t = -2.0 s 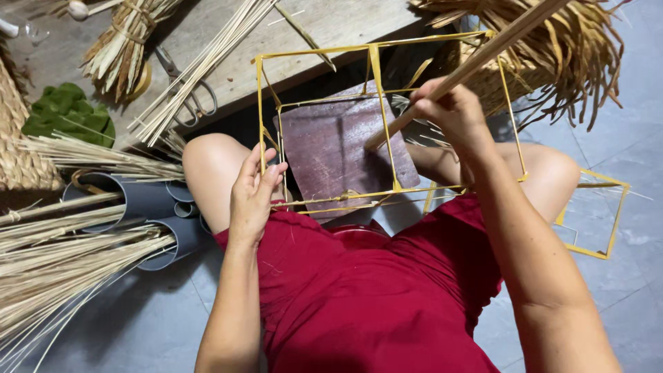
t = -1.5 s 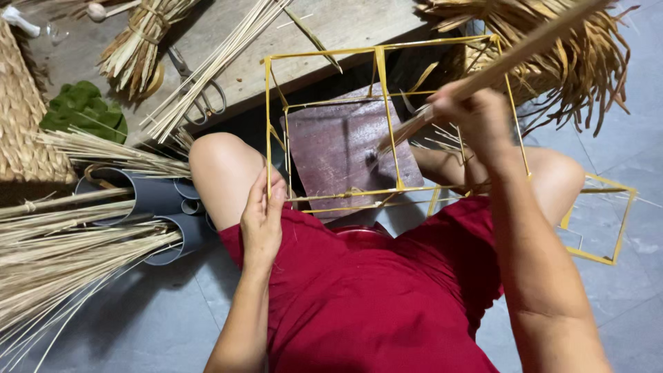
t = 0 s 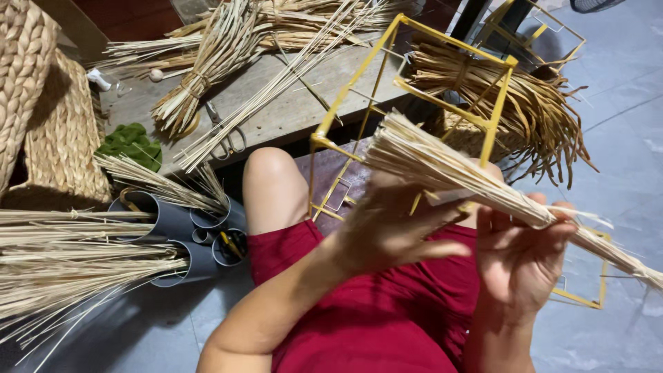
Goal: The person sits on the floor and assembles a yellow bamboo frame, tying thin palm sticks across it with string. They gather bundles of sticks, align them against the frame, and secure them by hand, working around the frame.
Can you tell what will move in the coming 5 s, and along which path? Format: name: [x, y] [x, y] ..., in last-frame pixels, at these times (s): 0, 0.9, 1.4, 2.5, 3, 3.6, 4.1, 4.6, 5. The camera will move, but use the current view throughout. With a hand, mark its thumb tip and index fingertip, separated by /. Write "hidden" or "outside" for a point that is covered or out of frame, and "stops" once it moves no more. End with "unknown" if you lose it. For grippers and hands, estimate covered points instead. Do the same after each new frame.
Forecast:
yellow box-shaped frame: [409, 124] [460, 139] [450, 144] [370, 129] [332, 128] [316, 135] [310, 161] [304, 182] [282, 152]
thick tied bundle of palm sticks: [513, 204] [479, 251] [483, 242] [497, 217] [421, 189] [369, 147] [342, 155] [347, 144] [364, 165]
left hand: [455, 248]/[452, 199] [359, 209]/[366, 167] [348, 177]/[370, 172] [314, 210]/[316, 150] [382, 281]/[339, 215] [327, 237]/[296, 202] [272, 259]/[237, 223] [249, 256]/[185, 230] [208, 208]/[158, 194]
right hand: [577, 232]/[563, 224] [504, 270]/[508, 261] [495, 252]/[486, 240] [453, 223]/[443, 208] [398, 232]/[391, 223] [351, 219]/[348, 197] [386, 103]/[385, 57] [377, 118]/[375, 83] [344, 235]/[337, 189]

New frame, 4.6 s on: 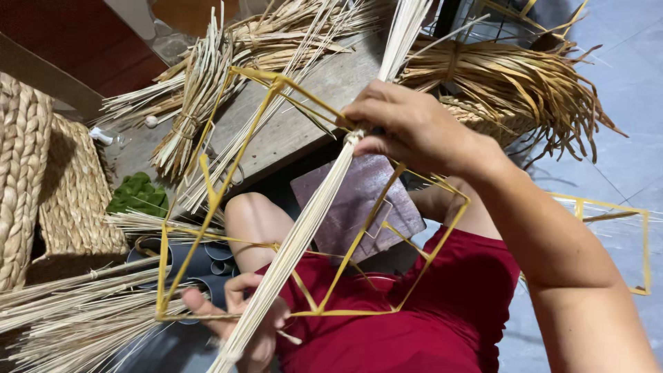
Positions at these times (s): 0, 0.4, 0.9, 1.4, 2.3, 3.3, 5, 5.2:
yellow box-shaped frame: [306, 207] [281, 180] [291, 189] [319, 149] [345, 188] [349, 166] stops
thick tied bundle of palm sticks: [326, 186] [338, 221] [321, 232] [241, 134] outside [585, 226] [493, 244] [493, 244]
bunch of loose palm sticks: [259, 109] [259, 109] [259, 109] [259, 109] [259, 109] [253, 120] hidden [327, 131]
left hand: [253, 307]/[187, 290] [211, 257]/[161, 251] [201, 231]/[191, 215] [215, 131]/[215, 112] [367, 91]/[369, 84] [256, 134]/[239, 120] [205, 100]/[211, 120] [282, 178]/[284, 188]
right hand: [353, 154]/[344, 117] [328, 302]/[312, 255] [306, 299]/[293, 261] [406, 105]/[401, 97] [645, 254]/[622, 252] [555, 265]/[567, 272] [481, 177]/[474, 170] [391, 201]/[377, 175]

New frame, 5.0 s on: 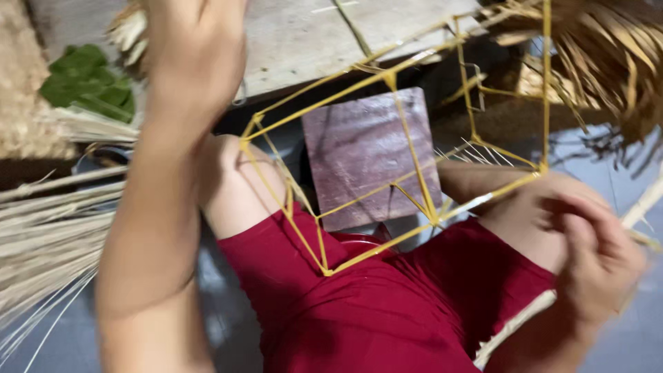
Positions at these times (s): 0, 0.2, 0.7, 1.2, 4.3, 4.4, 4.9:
bunch of loose palm sticks: hidden [433, 126] [417, 224] [352, 200] outside outside outside
left hand: [234, 2]/[237, 39] [341, 180]/[335, 186] [343, 251]/[347, 243] [234, 212]/[236, 206] outside outside outside
right hand: [569, 219]/[561, 204] [473, 240]/[450, 184] [469, 185]/[453, 188] [476, 136]/[463, 154] outside outside outside

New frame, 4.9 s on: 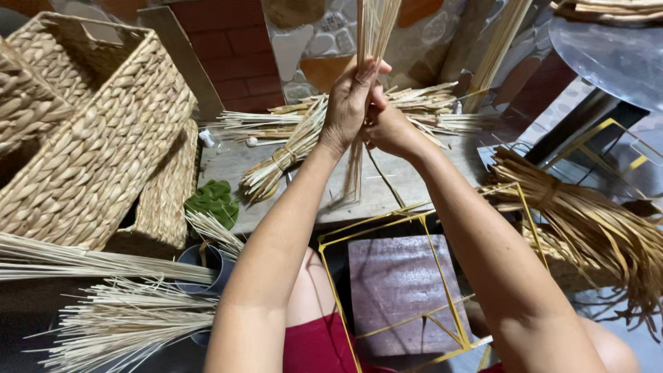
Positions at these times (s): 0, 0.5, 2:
bunch of loose palm sticks: [368, 83] [427, 92] [442, 284]
left hand: [371, 65]/[387, 70] [421, 103]/[413, 111] [365, 362]/outside
right hand: [353, 129]/[357, 102] [374, 189]/[365, 188] outside/[615, 361]

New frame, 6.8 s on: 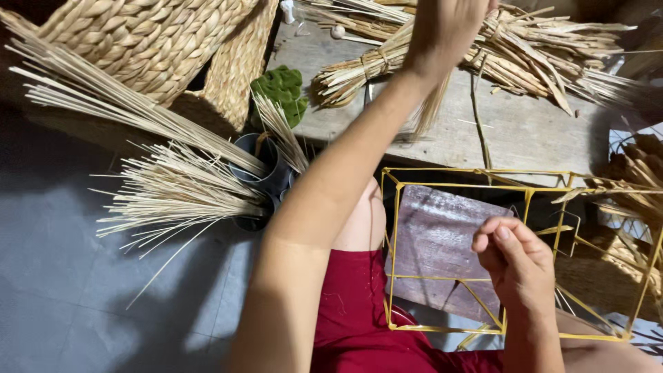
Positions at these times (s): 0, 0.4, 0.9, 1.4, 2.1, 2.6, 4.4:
bunch of loose palm sticks: hidden [487, 25] [494, 80] [486, 100] [488, 100] [491, 100] [539, 34]
thin tied bundle of palm sticks: hidden hidden hidden [176, 118] [198, 85] [195, 91] [495, 64]
right hand: [503, 229]/[490, 227] [480, 140]/[481, 118] [461, 95]/[454, 101] [480, 91]/[473, 99] [481, 92]/[474, 102] [479, 93]/[473, 102] [478, 94]/[466, 99]

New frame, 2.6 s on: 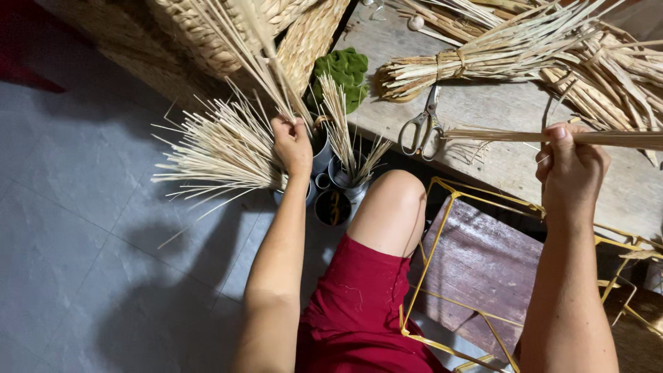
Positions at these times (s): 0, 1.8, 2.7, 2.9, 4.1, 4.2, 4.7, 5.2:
bunch of loose palm sticks: [570, 137] [650, 74] [625, 68] [649, 42] [541, 183] [534, 207] [513, 278] [513, 299]
thin tied bundle of palm sticks: [259, 62] [601, 104] hidden hidden hidden hidden hidden hidden
left hand: [298, 114]/[289, 112] outside [597, 32]/[630, 31] [639, 58]/[658, 69] [433, 234]/[425, 235] [415, 249]/[403, 246] [388, 297]/[394, 273] [362, 309]/[370, 290]
right hand: [559, 126]/[549, 134] [555, 126]/[540, 128] [546, 117]/[530, 120] [549, 118]/[541, 129] [604, 273]/[586, 252] [586, 293]/[573, 272] [505, 281]/[516, 258] [509, 292]/[504, 289]

